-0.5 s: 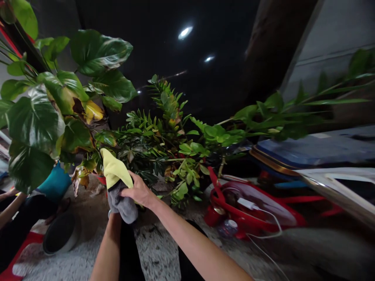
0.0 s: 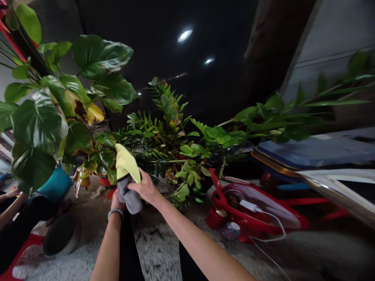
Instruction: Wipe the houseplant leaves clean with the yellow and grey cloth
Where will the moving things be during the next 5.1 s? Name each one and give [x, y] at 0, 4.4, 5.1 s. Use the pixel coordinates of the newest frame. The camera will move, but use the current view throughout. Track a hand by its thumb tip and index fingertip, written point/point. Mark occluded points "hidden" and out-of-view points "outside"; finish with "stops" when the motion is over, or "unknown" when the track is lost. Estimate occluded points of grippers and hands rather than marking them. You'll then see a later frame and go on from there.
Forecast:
yellow and grey cloth: [128, 180] [135, 186] [153, 184]
right hand: [129, 188]/[128, 177] [136, 185]/[136, 177] [153, 179]/[154, 179]

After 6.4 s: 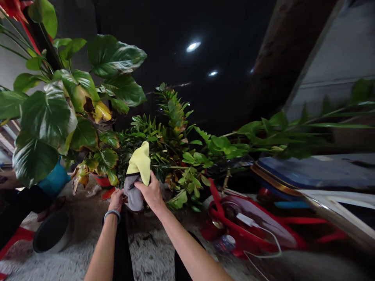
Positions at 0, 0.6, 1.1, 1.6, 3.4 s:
yellow and grey cloth: [137, 176] [132, 200] [146, 192] [146, 193] [141, 194]
right hand: [136, 184]/[139, 176] [134, 206]/[132, 194] [146, 192]/[148, 188] [146, 195]/[147, 190] [143, 191]/[143, 187]

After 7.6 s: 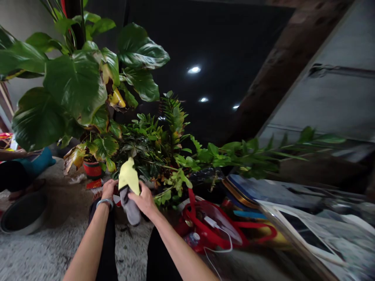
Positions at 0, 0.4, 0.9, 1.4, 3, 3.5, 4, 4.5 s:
yellow and grey cloth: [129, 190] [139, 189] [141, 195] [129, 195] [148, 184] [154, 171] [161, 172] [160, 175]
right hand: [132, 196]/[132, 186] [139, 192]/[140, 183] [141, 196]/[142, 189] [131, 197]/[131, 187] [149, 187]/[147, 180] [155, 170]/[152, 164] [165, 168]/[159, 164] [162, 174]/[160, 170]

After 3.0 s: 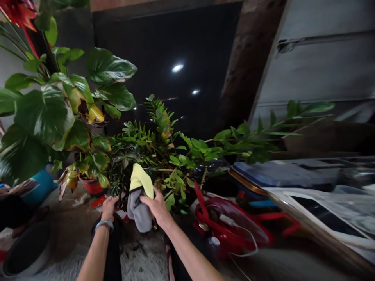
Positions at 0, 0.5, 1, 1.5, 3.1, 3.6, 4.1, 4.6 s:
yellow and grey cloth: [141, 197] [143, 182] [151, 180] [153, 184] [117, 163] [125, 157] [131, 154] [136, 151]
right hand: [140, 200]/[140, 191] [143, 180]/[141, 174] [154, 176]/[149, 173] [154, 183]/[152, 179] [139, 183]/[143, 191] [144, 189]/[145, 196] stops

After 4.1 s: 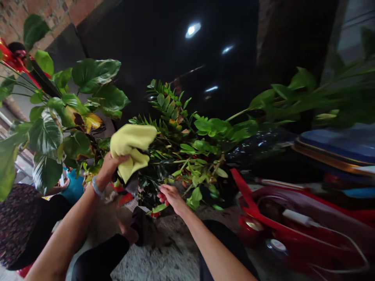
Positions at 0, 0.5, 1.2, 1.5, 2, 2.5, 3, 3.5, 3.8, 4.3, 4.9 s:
yellow and grey cloth: [126, 155] [131, 151] [134, 186] [108, 163] [116, 186] [118, 195] [125, 214] [136, 221] [113, 183] [121, 183] [132, 183]

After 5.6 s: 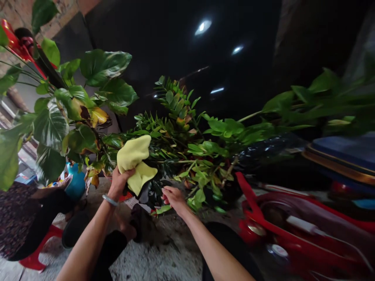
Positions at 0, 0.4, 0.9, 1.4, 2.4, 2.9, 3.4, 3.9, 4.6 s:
yellow and grey cloth: [136, 164] [141, 200] [135, 216] [130, 210] [119, 187] [125, 185] [130, 196] [128, 189] [135, 196]
left hand: [136, 173]/[132, 167] [135, 202]/[132, 192] [129, 211]/[127, 201] [126, 211]/[124, 202] [118, 192]/[114, 186] [123, 189]/[119, 182] [127, 199]/[123, 192] [125, 191]/[121, 185] [132, 200]/[127, 192]

